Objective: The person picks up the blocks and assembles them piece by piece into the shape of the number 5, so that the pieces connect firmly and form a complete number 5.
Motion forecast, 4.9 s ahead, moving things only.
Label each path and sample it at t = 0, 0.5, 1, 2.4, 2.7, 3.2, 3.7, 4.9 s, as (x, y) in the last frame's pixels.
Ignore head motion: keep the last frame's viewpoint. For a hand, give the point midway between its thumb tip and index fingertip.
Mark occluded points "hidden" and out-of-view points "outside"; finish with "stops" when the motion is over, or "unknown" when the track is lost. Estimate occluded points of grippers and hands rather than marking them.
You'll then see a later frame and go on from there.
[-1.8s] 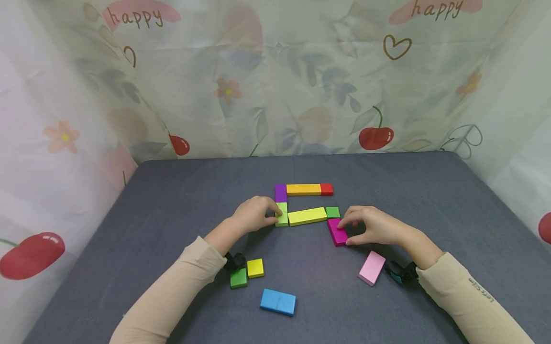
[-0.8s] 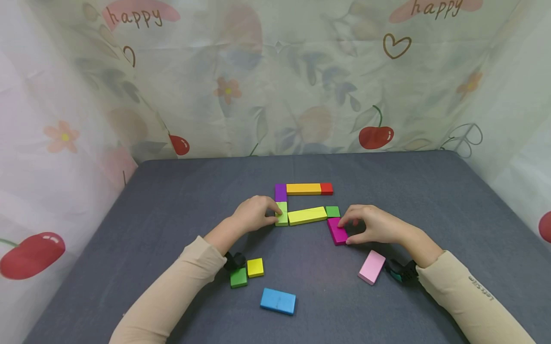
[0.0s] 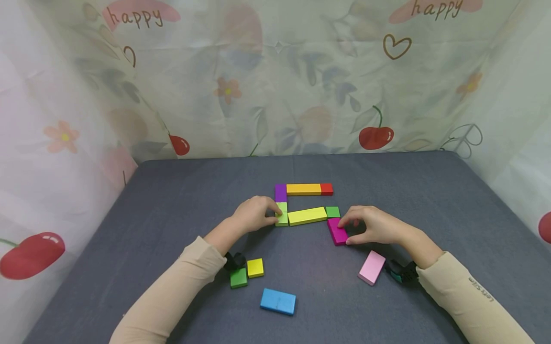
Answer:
light pink rectangular block: (372, 268) (372, 268) (372, 268) (370, 266) (369, 265) (361, 260) (354, 260) (343, 260)
right hand: (340, 233) (340, 233) (350, 240) (366, 264) (365, 263) (359, 257) (351, 256) (342, 256)

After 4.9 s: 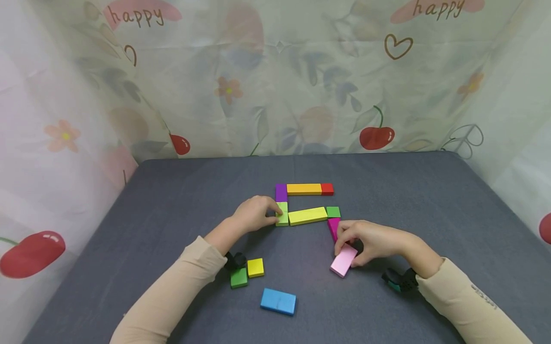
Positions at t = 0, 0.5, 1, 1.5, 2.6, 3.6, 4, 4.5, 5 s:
right hand: (343, 256) (340, 256) (341, 252) (341, 253) (342, 251) (341, 252) (342, 252) (342, 251) (340, 244)

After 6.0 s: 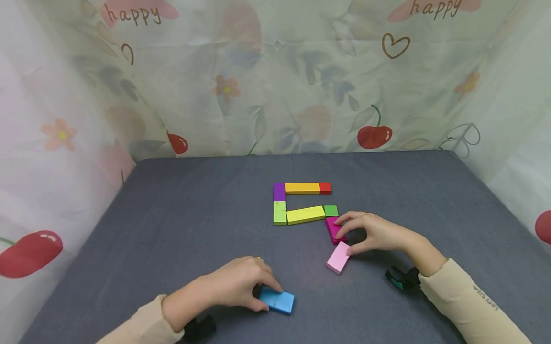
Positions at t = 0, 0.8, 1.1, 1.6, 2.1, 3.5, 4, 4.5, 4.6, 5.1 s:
blue rectangular block: (277, 300) (291, 282) (300, 281) (310, 279) (314, 275) (319, 277) stops
left hand: (276, 296) (290, 280) (299, 279) (308, 276) (312, 272) (317, 276) stops

